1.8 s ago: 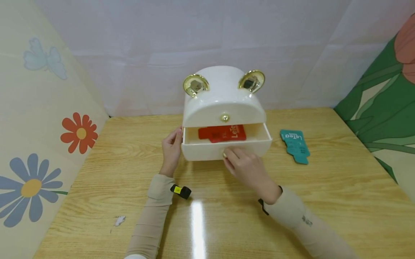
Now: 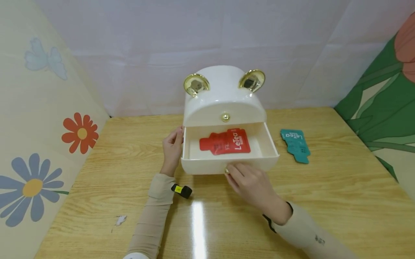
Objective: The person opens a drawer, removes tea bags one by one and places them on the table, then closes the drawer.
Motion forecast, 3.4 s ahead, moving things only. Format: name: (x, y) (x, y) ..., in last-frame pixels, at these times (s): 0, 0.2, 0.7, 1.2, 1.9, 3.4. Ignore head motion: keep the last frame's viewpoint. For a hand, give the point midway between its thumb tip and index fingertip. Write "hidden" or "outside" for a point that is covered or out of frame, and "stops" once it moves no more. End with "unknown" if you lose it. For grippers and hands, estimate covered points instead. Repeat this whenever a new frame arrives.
right hand: (235, 172) (236, 173) (237, 177) (237, 180) (241, 180) (250, 156)

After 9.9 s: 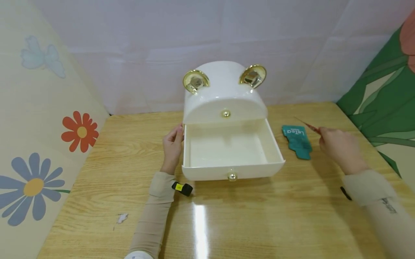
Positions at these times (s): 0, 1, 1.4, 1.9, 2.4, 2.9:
right hand: (333, 138) (326, 144) (320, 145) (320, 144) (322, 143) (312, 138)

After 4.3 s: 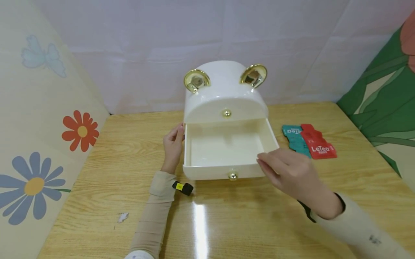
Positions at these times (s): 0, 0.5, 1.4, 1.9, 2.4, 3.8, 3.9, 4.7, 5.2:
wide white drawer with gold knob: (233, 154) (233, 154) (233, 154) (233, 151) (231, 146) (227, 135) (227, 134) (226, 132) (226, 129)
right hand: (267, 161) (250, 175) (240, 180) (242, 174) (239, 165) (235, 143) (234, 142) (233, 134) (233, 133)

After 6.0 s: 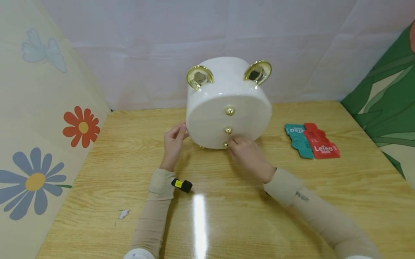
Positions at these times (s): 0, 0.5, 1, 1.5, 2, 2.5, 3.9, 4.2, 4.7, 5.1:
rounded white drawer with gold knob: (226, 144) (226, 143) (227, 143) (227, 143) (227, 145) (229, 149) (231, 155) stops
right hand: (237, 146) (235, 147) (238, 145) (237, 146) (238, 151) (238, 158) (242, 173) (241, 175) (244, 177) (239, 180)

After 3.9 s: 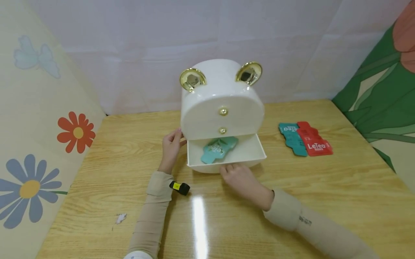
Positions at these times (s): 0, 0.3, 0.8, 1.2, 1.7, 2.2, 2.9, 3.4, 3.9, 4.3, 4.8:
light turquoise tea pouch: (219, 150) (219, 150) (219, 150) (219, 150) (219, 150) (219, 150) (212, 153) (213, 152) (213, 152) (210, 153) (208, 151)
right hand: (237, 172) (237, 175) (239, 176) (234, 179) (239, 164) (237, 159) (234, 155) (234, 154) (236, 152) (234, 151) (236, 147)

